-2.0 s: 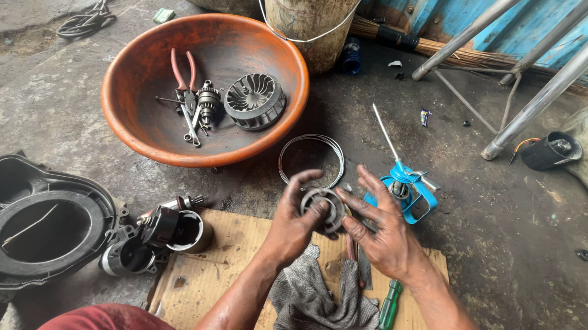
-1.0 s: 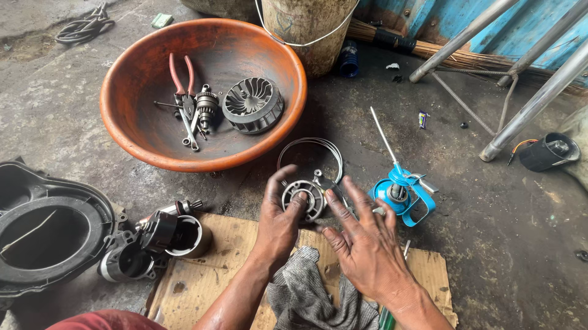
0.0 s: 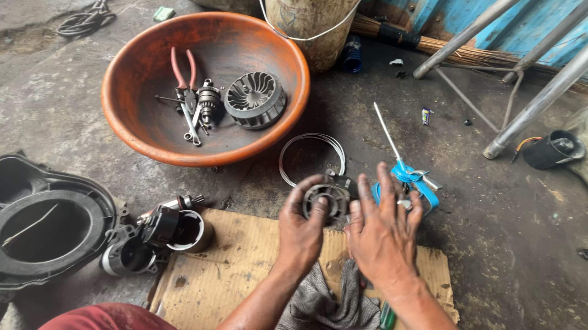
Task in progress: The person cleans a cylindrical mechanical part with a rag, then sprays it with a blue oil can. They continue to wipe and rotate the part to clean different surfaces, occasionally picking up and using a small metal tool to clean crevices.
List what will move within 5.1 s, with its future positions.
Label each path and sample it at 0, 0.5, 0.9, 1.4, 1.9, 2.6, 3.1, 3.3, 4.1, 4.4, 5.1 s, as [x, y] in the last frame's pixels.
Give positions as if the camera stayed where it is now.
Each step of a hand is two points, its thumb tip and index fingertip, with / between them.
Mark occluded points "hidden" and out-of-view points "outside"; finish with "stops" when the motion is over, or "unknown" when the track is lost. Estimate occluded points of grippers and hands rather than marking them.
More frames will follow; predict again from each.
round metal motor end housing: [326, 203] [322, 201] [325, 208] [315, 198] [314, 199] [330, 209] [333, 201] [330, 187] [342, 202] [339, 215] [344, 234]
left hand: [324, 199]/[321, 179] [320, 198]/[316, 180] [323, 198]/[313, 191] [310, 191]/[300, 182] [311, 192]/[303, 190] [335, 205]/[338, 199] [312, 190]/[333, 190] [314, 195]/[320, 177] [320, 193]/[340, 193] [319, 197]/[340, 199] [326, 208]/[348, 212]
right hand: [354, 210]/[360, 178] [359, 201]/[362, 188] [344, 212]/[345, 198] [321, 234]/[336, 189] [309, 237]/[335, 187] [317, 230]/[352, 180] [353, 206]/[357, 197] [330, 219]/[351, 193] [351, 220]/[362, 184] [358, 225]/[349, 192] [344, 264]/[337, 206]

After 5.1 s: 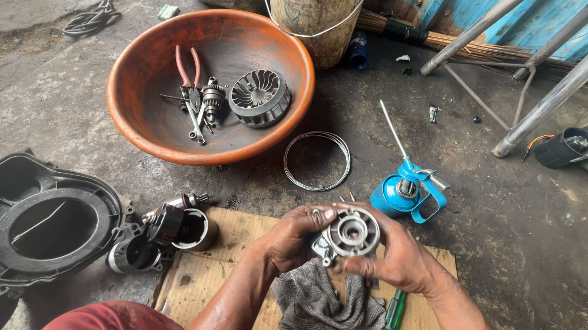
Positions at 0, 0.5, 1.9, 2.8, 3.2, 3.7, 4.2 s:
round metal motor end housing: [349, 234] [351, 211] [323, 210] [343, 207] [329, 218] [314, 206] [316, 206]
left hand: [331, 207]/[353, 211] [331, 197]/[347, 192] [277, 179]/[340, 186] [299, 183]/[324, 174] [295, 184]/[342, 191] [282, 181]/[322, 178] [286, 181]/[326, 185]
right hand: [349, 264]/[342, 205] [338, 237]/[365, 185] [358, 206]/[358, 191] [364, 206]/[351, 204] [338, 223]/[337, 195] [335, 229]/[331, 197] [331, 234]/[336, 195]

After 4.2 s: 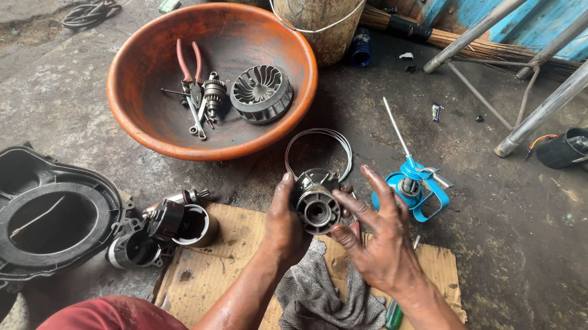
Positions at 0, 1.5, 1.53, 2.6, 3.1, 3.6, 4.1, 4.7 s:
round metal motor end housing: [318, 204] [340, 262] [341, 257] [345, 220] [343, 217] [335, 209] [345, 228] [345, 223]
left hand: [288, 179]/[329, 183] [346, 207]/[370, 208] [342, 204]/[369, 219] [323, 186]/[360, 189] [326, 186]/[348, 173] [312, 178]/[326, 172] [341, 197]/[352, 189] [325, 191]/[355, 182]
right hand: [334, 233]/[339, 193] [349, 244]/[359, 213] [350, 242]/[363, 211] [348, 233]/[343, 226] [347, 229]/[350, 201] [343, 231]/[342, 223] [347, 222]/[352, 210] [359, 210]/[361, 199]

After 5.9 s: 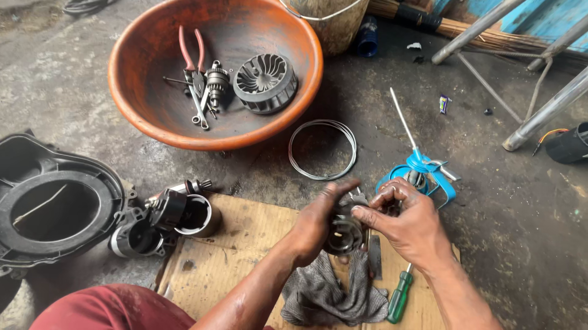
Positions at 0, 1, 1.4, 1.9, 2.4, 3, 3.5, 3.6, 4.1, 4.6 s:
round metal motor end housing: [345, 226] [360, 234] [360, 232] [320, 203] [321, 201] [333, 200] [343, 223] [345, 225] [344, 228] [333, 205]
left hand: [329, 183]/[357, 184] [361, 216]/[358, 200] [365, 210]/[365, 186] [278, 161]/[322, 156] [289, 160]/[326, 155] [300, 171]/[329, 156] [328, 180]/[350, 172] [332, 184]/[355, 177] [335, 185]/[364, 189] [305, 170]/[342, 163]
right hand: [357, 215]/[373, 211] [353, 232]/[364, 220] [353, 231]/[361, 220] [337, 217]/[332, 190] [339, 226]/[338, 183] [334, 217]/[357, 181] [364, 208]/[365, 203] [363, 205]/[367, 206] [362, 216]/[370, 215] [398, 185]/[390, 180]

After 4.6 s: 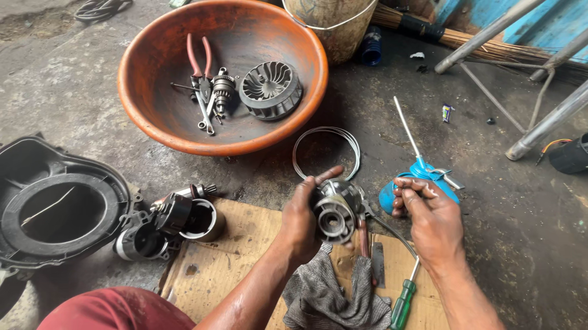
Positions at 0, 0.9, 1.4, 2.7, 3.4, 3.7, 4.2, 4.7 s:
round metal motor end housing: [336, 212] [357, 210] [356, 209] [330, 203] [320, 197] [341, 225] [345, 236] [348, 244]
grey cloth rag: [334, 295] [334, 295] [334, 295] [365, 239] [365, 222] [364, 245] [366, 242] [368, 247]
left hand: [309, 176]/[346, 170] [345, 201]/[367, 189] [344, 202]/[365, 183] [298, 167]/[335, 168] [296, 167]/[323, 170] [329, 193]/[349, 202] [348, 197]/[355, 214] [354, 202]/[367, 218]
right hand: [401, 192]/[393, 187] [375, 205]/[376, 198] [369, 204]/[371, 195] [392, 202]/[392, 196] [405, 209]/[393, 186] [373, 218]/[371, 202] [371, 218]/[372, 204] [367, 221]/[369, 206]

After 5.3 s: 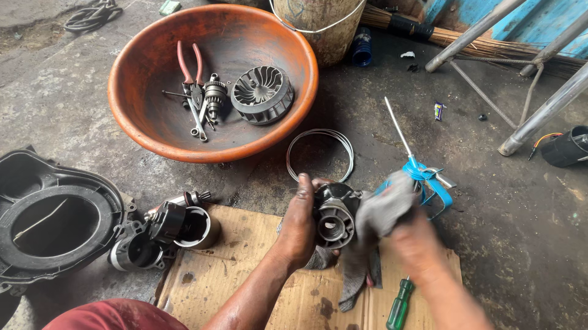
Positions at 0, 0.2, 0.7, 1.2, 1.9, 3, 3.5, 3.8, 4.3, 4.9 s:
round metal motor end housing: [334, 217] [338, 228] [339, 225] [335, 216] [335, 213] [438, 192] [398, 210] [366, 219] [368, 220] [364, 234]
grey cloth rag: [371, 231] [359, 244] [361, 234] [368, 230] [354, 237] [409, 223] [365, 233] [344, 223] [346, 225] [351, 237]
left hand: [301, 176]/[339, 193] [328, 184]/[353, 201] [317, 177]/[348, 195] [305, 177]/[343, 197] [316, 180]/[325, 184] [365, 233]/[378, 232] [314, 194]/[351, 197] [349, 221]/[347, 220] stops
right hand: [392, 210]/[377, 195] [356, 223]/[355, 214] [365, 218]/[364, 212] [376, 223]/[365, 206] [362, 224]/[344, 213] [468, 187]/[441, 176] [433, 202]/[407, 194] [384, 225]/[370, 211] [385, 226]/[367, 208] [374, 240]/[364, 234]

